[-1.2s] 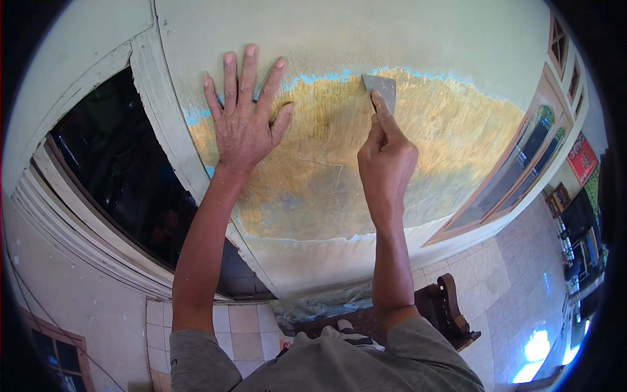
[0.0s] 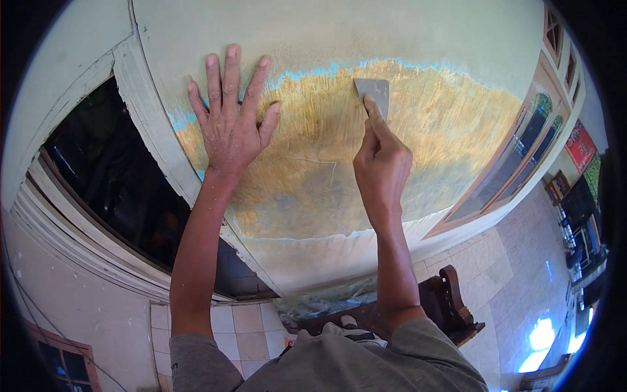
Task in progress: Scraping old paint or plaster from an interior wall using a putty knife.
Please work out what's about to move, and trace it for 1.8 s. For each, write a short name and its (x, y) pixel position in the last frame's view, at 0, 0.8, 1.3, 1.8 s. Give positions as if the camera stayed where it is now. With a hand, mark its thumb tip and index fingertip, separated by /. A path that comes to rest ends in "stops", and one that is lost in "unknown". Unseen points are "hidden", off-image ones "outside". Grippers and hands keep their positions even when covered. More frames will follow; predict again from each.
metal putty knife: (373, 100) (357, 107) (349, 94) (347, 112)
right hand: (373, 127)/(371, 96) (352, 137)/(350, 105) (347, 130)/(346, 99) (344, 138)/(341, 110)

